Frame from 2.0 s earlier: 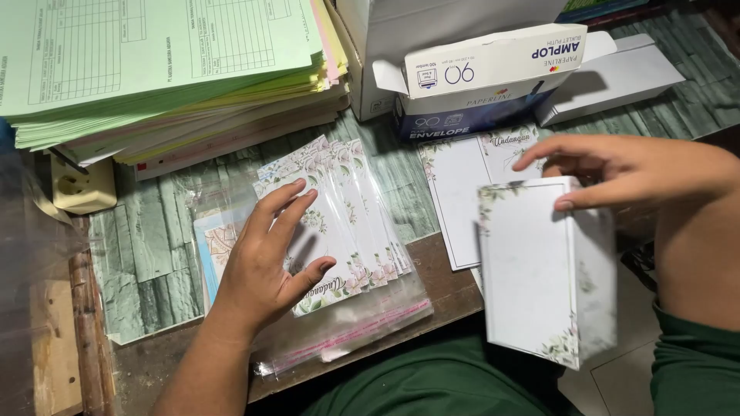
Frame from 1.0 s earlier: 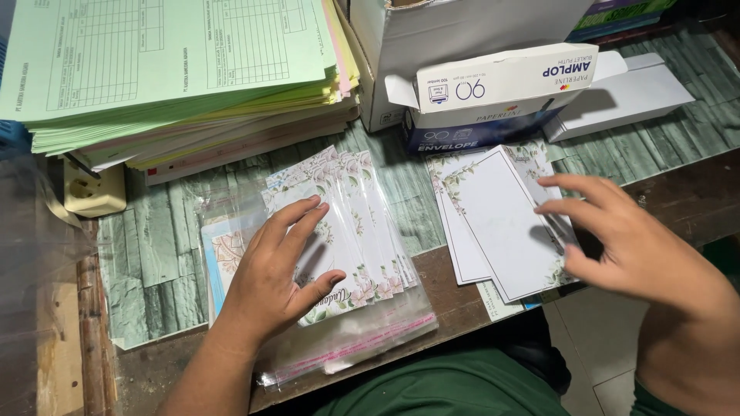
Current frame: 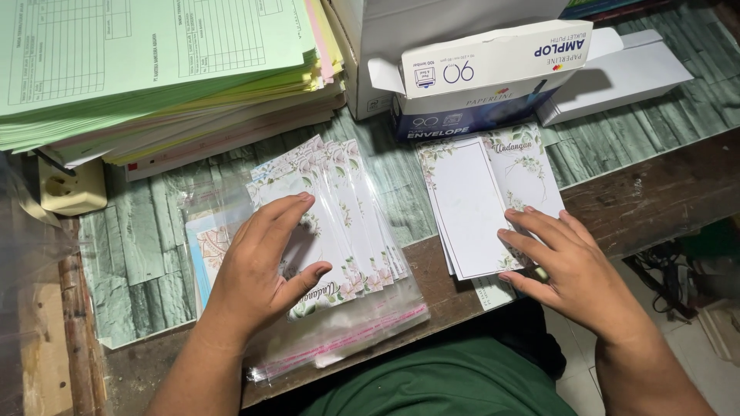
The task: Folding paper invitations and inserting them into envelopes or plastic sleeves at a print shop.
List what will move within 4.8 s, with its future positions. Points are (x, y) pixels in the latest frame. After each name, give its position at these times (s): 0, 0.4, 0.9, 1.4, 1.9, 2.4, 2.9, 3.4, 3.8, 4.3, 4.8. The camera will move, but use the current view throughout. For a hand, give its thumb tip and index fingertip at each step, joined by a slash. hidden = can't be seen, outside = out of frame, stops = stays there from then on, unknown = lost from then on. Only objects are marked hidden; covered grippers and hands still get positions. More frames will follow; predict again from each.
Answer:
left hand: (328, 266)/(310, 200) (326, 266)/(309, 200) (326, 261)/(307, 203) (508, 392)/(490, 331) (527, 323)/(511, 257) (511, 327)/(505, 261) (506, 330)/(509, 254) (497, 327)/(510, 254) (494, 305)/(509, 254) (497, 325)/(509, 253) (503, 320)/(506, 254)
right hand: (505, 278)/(501, 237) (499, 272)/(495, 231) (492, 277)/(491, 229) (500, 253)/(495, 226) (511, 229)/(496, 212) (506, 238)/(531, 252) (497, 208)/(518, 212) (489, 155)/(490, 151) (475, 146)/(496, 163) (496, 165)/(509, 161) (515, 163)/(526, 134)

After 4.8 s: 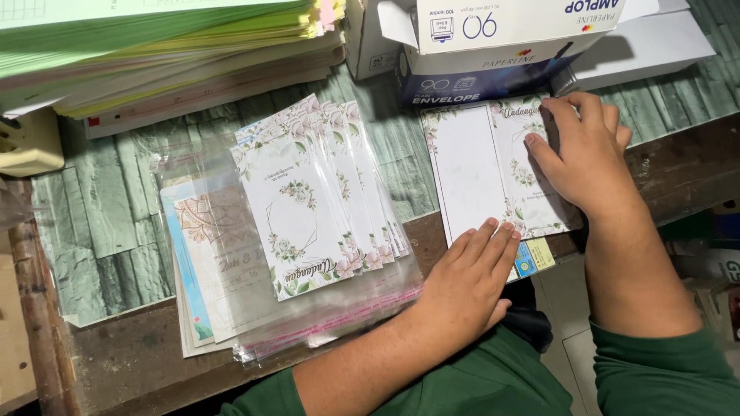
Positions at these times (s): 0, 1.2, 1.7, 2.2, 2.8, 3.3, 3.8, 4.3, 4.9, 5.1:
stack of unfolded floral invitations: (501, 171) (499, 200) (498, 202) (498, 203) (503, 199) (505, 200) (502, 201) (501, 202) (503, 201) (508, 202)
left hand: (507, 304)/(517, 236) (513, 288)/(516, 261) (511, 289)/(516, 259) (509, 289)/(511, 262) (510, 287)/(512, 261) (512, 287)/(514, 262) (510, 287)/(513, 261) (509, 286)/(510, 266) stops
right hand: (531, 139)/(544, 108) (497, 154)/(501, 128) (486, 143)/(495, 137) (478, 140)/(496, 136) (495, 146)/(496, 121) (510, 159)/(503, 127) (500, 163)/(512, 144) (496, 165)/(493, 131) (503, 164)/(494, 126) (521, 153)/(510, 133)

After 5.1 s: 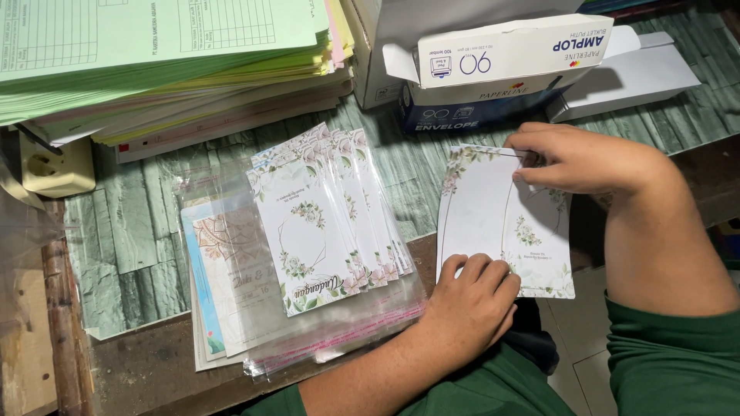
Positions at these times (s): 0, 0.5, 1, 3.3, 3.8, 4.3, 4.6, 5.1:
stack of unfolded floral invitations: (505, 222) (617, 237) (615, 259) (558, 184) (554, 181) (555, 210) (573, 229) (572, 205)
left hand: (510, 303)/(506, 285) (547, 329)/(480, 283) (524, 294)/(528, 260) (448, 218)/(481, 190) (451, 213)/(482, 187) (462, 217)/(478, 195) (489, 258)/(489, 216) (460, 228)/(470, 199)
right hand: (515, 176)/(505, 157) (672, 209)/(664, 201) (695, 237)/(634, 211) unknown

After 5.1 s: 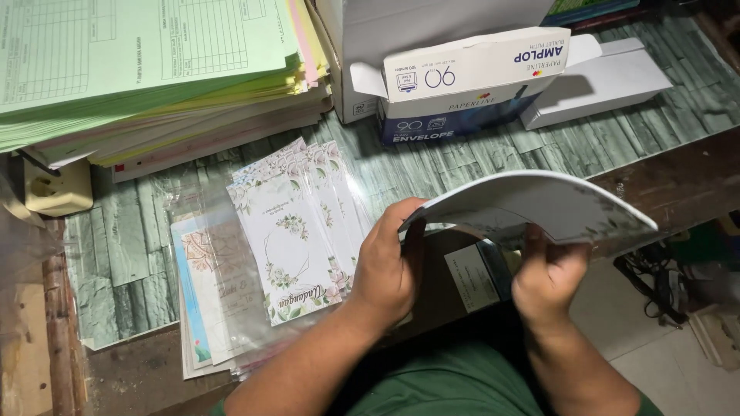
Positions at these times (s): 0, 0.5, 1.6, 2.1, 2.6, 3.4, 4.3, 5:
stack of unfolded floral invitations: (532, 206) (539, 202) (537, 253) (544, 232) (536, 233) (477, 206) (480, 202) (452, 206)
left hand: (417, 230)/(429, 202) (410, 226)/(440, 209) (455, 276)/(443, 208) (423, 251)/(424, 235) (397, 267)/(427, 220) (401, 226)/(365, 163) (438, 262)/(435, 215) (494, 393)/(513, 379)
right hand: (536, 231)/(548, 213) (549, 227)/(564, 197) (629, 251)/(582, 238) (585, 233)/(617, 187) (507, 260)/(534, 231) (532, 211)/(532, 178) (516, 188)/(527, 145) (346, 290)/(304, 279)

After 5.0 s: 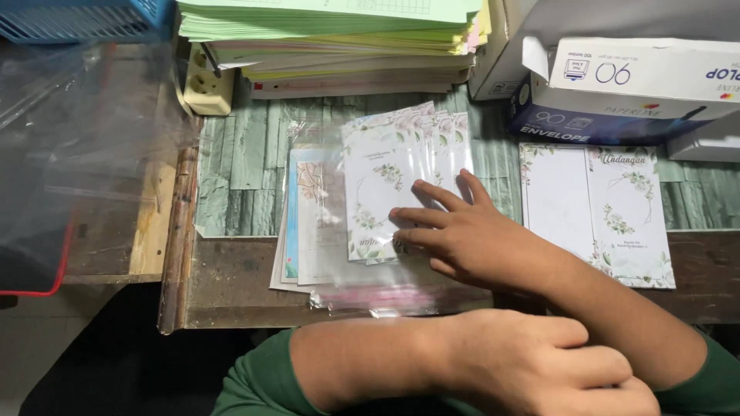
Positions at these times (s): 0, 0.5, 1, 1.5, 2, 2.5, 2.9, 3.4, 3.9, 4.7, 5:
folded floral invitation card: (382, 191) (432, 161) (437, 161) (432, 154) (440, 151) (380, 162) (277, 147) (387, 173) (452, 103) (445, 115) (440, 119)
clear plastic sleeve: (382, 193) (430, 166) (432, 162) (426, 158) (428, 148) (439, 147) (421, 188) (456, 143) (376, 168) (225, 107) (72, 138)
left hand: (619, 395)/(635, 391) (408, 247)/(421, 194) (413, 213)/(415, 205) (371, 175)/(368, 175) (389, 182)/(390, 166) (300, 159)/(298, 156) (191, 117)/(194, 102) (297, 130)/(300, 126) (385, 195)/(361, 149) (174, 159)/(176, 129) (7, 174)/(5, 147)
right hand: (436, 259)/(400, 236) (461, 213)/(434, 197) (482, 202)/(446, 175) (471, 167)/(465, 159) (474, 164)/(470, 157) (491, 150)/(485, 144) (478, 179)/(463, 166) (457, 214)/(451, 157) (517, 156)/(543, 129) (516, 162)/(534, 135) (513, 164)/(531, 136)

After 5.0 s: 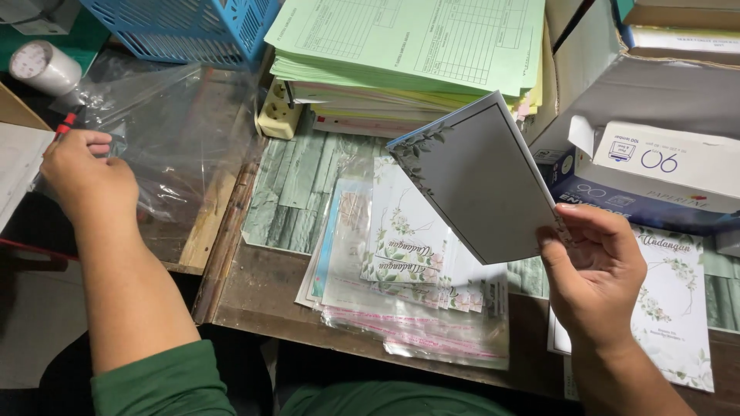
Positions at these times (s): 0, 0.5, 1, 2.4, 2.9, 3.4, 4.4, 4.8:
folded floral invitation card: (480, 179) (483, 168) (460, 207) (429, 180) (431, 185) (450, 180) (452, 200) (464, 202)
clear plastic sleeve: (162, 144) (179, 134) (179, 134) hidden hidden hidden hidden hidden
left hand: (105, 165)/(110, 143) (441, 230)/(425, 209) (471, 290)/(458, 245) (404, 216)/(410, 210) (407, 219)/(409, 214) (427, 228)/(428, 224) (459, 267)/(455, 251) (465, 271)/(462, 244)
right hand: (545, 235)/(566, 212) (541, 225)/(553, 194) (456, 298)/(492, 201) unknown

